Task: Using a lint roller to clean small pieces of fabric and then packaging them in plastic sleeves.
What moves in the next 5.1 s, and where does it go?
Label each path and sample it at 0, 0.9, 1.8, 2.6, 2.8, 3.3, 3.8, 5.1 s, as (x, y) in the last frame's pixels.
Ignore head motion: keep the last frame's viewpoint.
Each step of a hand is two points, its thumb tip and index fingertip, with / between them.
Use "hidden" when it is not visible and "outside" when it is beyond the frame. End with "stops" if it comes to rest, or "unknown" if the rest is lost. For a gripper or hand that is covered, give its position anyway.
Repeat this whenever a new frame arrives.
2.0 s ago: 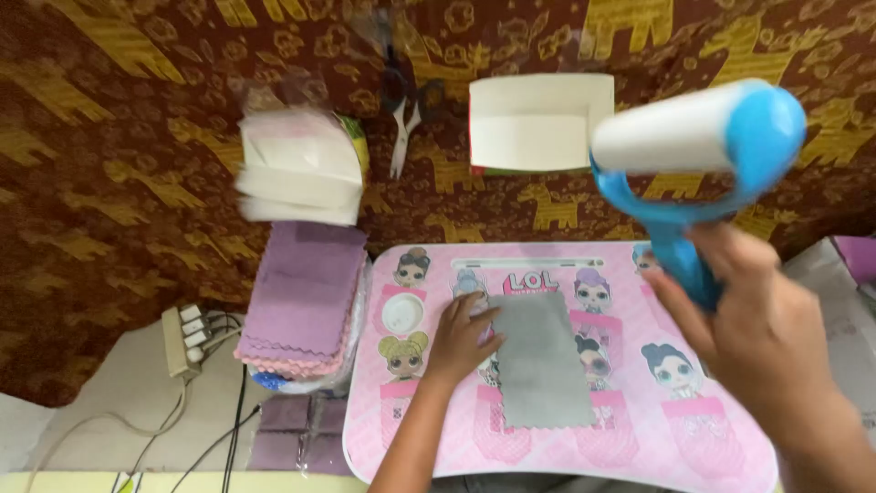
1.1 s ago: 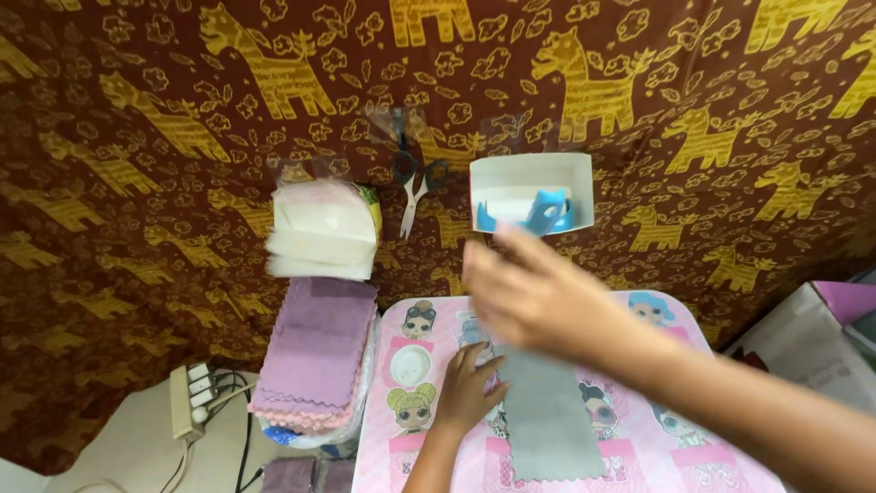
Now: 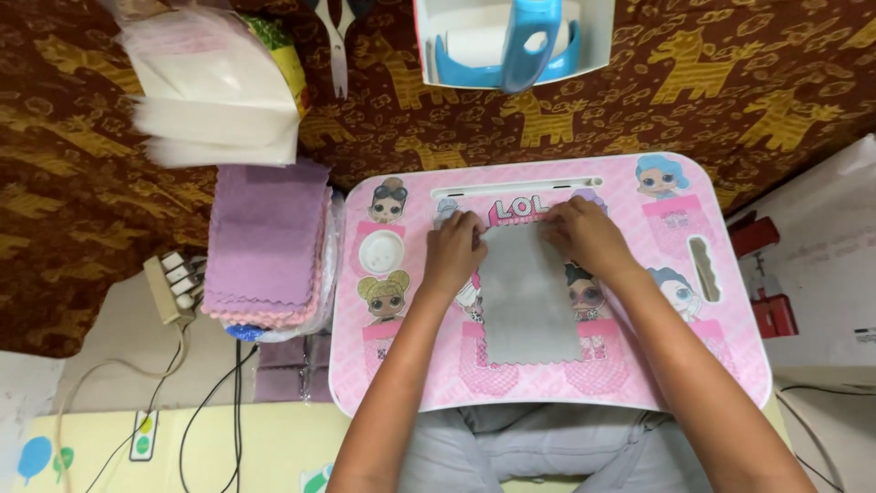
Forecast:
blue lint roller with white roll: (509, 48) (509, 48) (509, 48) (509, 48) (509, 48) (509, 48) (509, 48) (552, 358)
purple and grey scalloped cloth: (527, 293) (528, 309) (526, 326) (520, 315) (517, 312) (522, 312) (522, 312) (516, 302)
left hand: (483, 245)/(479, 233) (481, 291)/(487, 286) (474, 353)/(484, 347) (458, 304)/(476, 285) (463, 294)/(483, 272) (491, 311)/(490, 271) (495, 320)/(491, 267) (490, 322)/(487, 270)
right hand: (548, 236)/(548, 219) (573, 301)/(568, 293) (571, 368)/(566, 360) (515, 388)/(503, 374) (499, 383)/(489, 361) (542, 312)/(528, 291) (494, 101)/(456, 52) (565, 416)/(562, 392)

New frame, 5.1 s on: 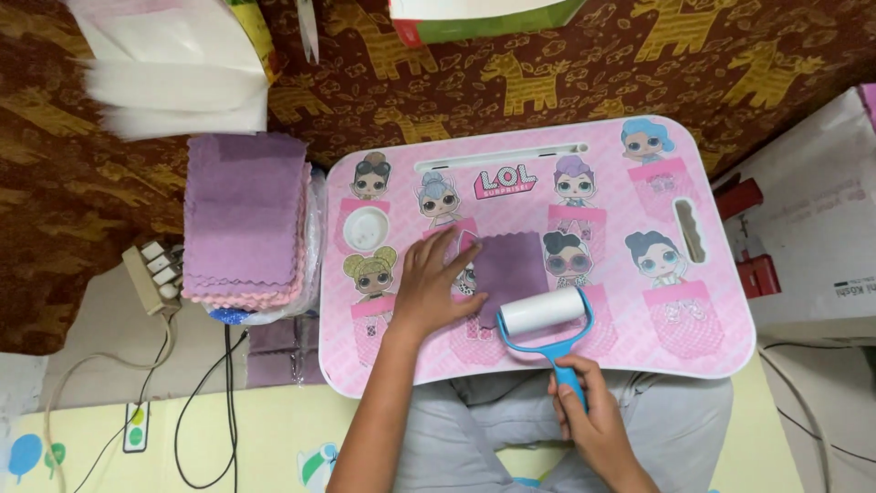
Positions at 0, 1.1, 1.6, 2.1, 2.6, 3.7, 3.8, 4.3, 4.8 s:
blue lint roller with white roll: (547, 330) (555, 335) (504, 249) (560, 337) (543, 262) (537, 312) (559, 330) (505, 249) (562, 342)
left hand: (484, 297)/(479, 245) (481, 298)/(476, 246) (452, 266)/(463, 232) (481, 292)/(477, 246) (480, 297)/(473, 248) (478, 288)/(474, 248) (479, 288)/(475, 250) (446, 259)/(457, 229) (483, 298)/(478, 251)
right hand: (563, 386)/(559, 363) (575, 391)/(569, 367) (533, 283)/(521, 266) (578, 397)/(573, 368) (547, 305)/(547, 281) (586, 344)/(565, 329) (600, 377)/(583, 354) (527, 284)/(517, 268) (584, 404)/(574, 377)

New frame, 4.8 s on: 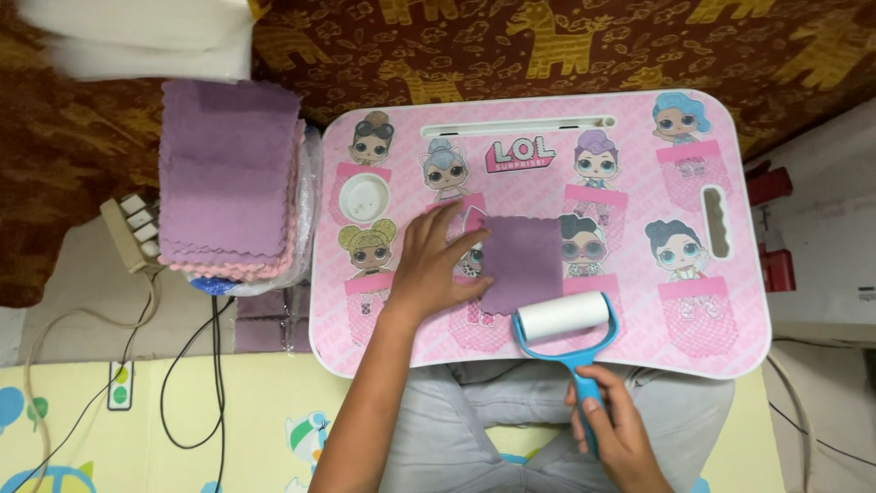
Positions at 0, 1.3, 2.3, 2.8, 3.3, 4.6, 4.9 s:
blue lint roller with white roll: (568, 334) (518, 229) (506, 284) (571, 319) (516, 242) (568, 313) (560, 243)
left hand: (489, 283)/(487, 233) (448, 242)/(465, 215) (463, 248)/(484, 228) (474, 256)/(484, 229) (451, 242)/(466, 213) (498, 290)/(492, 237) (493, 290)/(489, 238)
right hand: (587, 400)/(579, 371) (539, 270)/(527, 250) (551, 296)/(530, 296) (613, 369)/(596, 348) (544, 282)/(531, 264) (577, 372)/(572, 344) (568, 292)/(561, 266)

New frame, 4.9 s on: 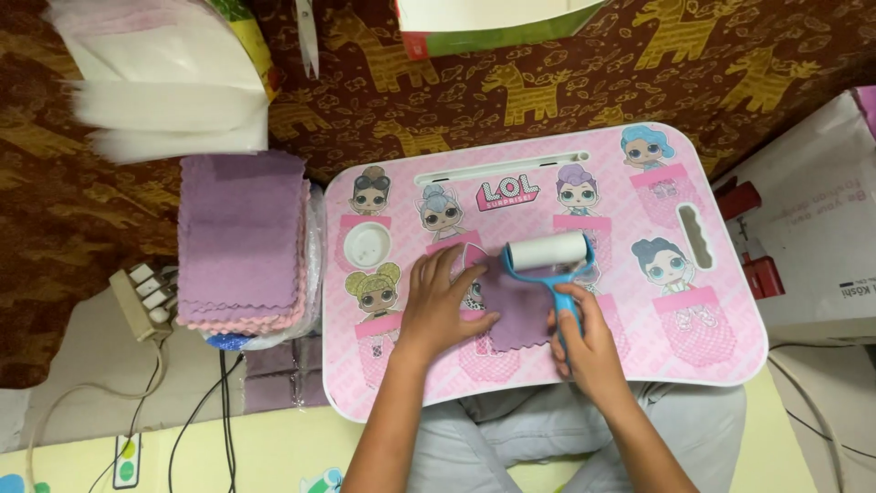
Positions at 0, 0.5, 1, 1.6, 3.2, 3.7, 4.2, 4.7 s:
blue lint roller with white roll: (550, 266) (563, 332) (530, 294) (516, 320) (561, 341) (562, 338) (618, 264) (612, 245)
left hand: (494, 318)/(484, 268) (494, 308)/(489, 266) (473, 288)/(476, 262) (460, 290)/(482, 275) (492, 312)/(491, 271) (494, 313)/(490, 273) (527, 304)/(556, 289) (531, 302)/(550, 284)
right hand: (564, 311)/(554, 288) (604, 378)/(589, 358) (569, 330)/(554, 316) (568, 330)/(540, 325) (582, 391)/(573, 371) (577, 389)/(573, 369) (627, 324)/(623, 304) (618, 291)/(616, 274)

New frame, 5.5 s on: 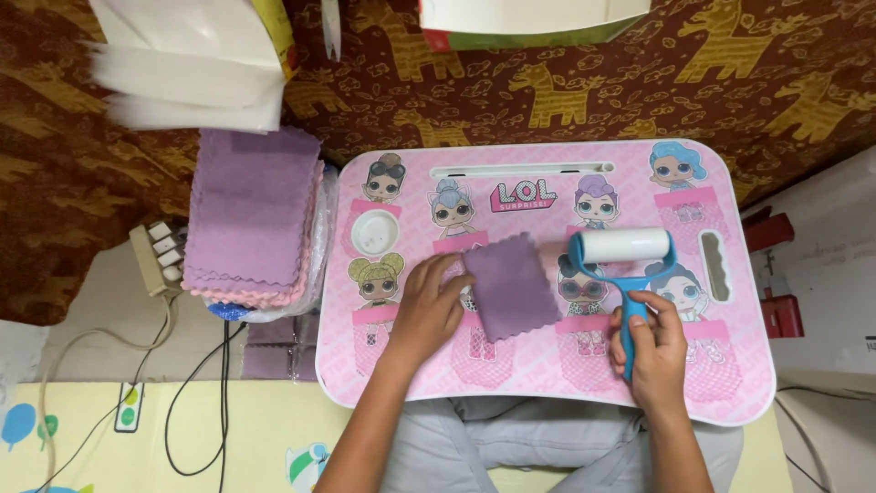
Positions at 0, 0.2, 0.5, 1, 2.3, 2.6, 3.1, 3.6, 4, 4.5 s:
blue lint roller with white roll: (626, 264) (590, 299) (545, 336) (491, 262) (552, 348) (504, 277) (527, 312) (519, 266) (539, 326) (494, 264)
left hand: (452, 299)/(470, 277) (455, 297)/(473, 275) (457, 297)/(473, 274) (431, 282)/(440, 245) (452, 295)/(466, 260) (443, 288)/(456, 252) (452, 291)/(467, 262) (451, 293)/(465, 264) (451, 298)/(464, 260) (436, 290)/(438, 243)
right hand: (633, 316)/(632, 300) (617, 357)/(609, 336) (576, 388)/(564, 369) (523, 299)/(509, 281) (582, 403)/(572, 378) (538, 318)/(522, 300) (560, 364)/(546, 340) (531, 314)/(525, 290) (557, 382)/(551, 356) (522, 298)/(510, 284)

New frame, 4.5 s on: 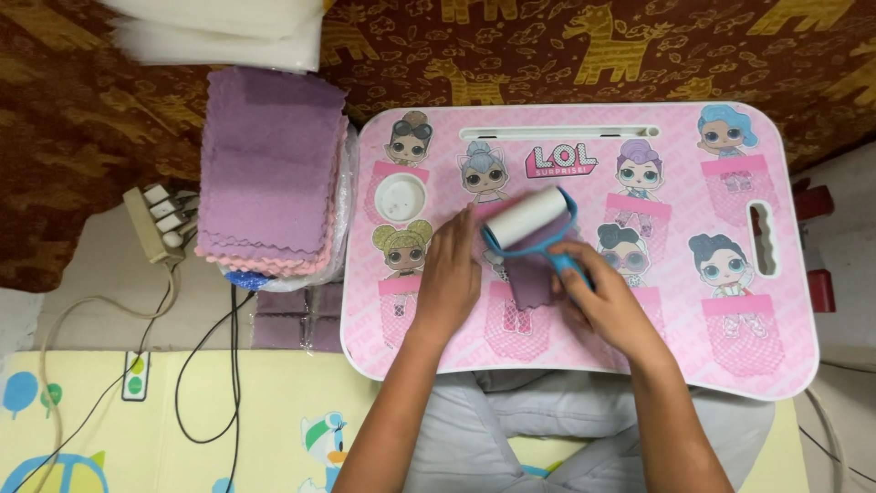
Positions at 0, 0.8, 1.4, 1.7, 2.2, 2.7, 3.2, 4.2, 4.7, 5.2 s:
blue lint roller with white roll: (534, 233) (558, 258) (579, 308) (577, 280) (589, 276) (542, 260) (619, 280) (589, 287) (577, 220) (602, 325)
left hand: (468, 260)/(473, 209) (485, 261)/(492, 214) (485, 267)/(502, 231) (485, 268)/(502, 229) (483, 266)/(503, 229) (475, 262)/(485, 215) (482, 267)/(504, 234) (487, 264)/(509, 235) stops
right hand: (565, 269)/(550, 254) (582, 310)/(572, 291) (602, 366)/(592, 340) (580, 337)/(578, 311) (605, 333)/(599, 308) (598, 277)/(574, 277) (678, 301)/(654, 301) (626, 338)/(609, 313) (587, 266)/(580, 243) (624, 387)/(612, 354)

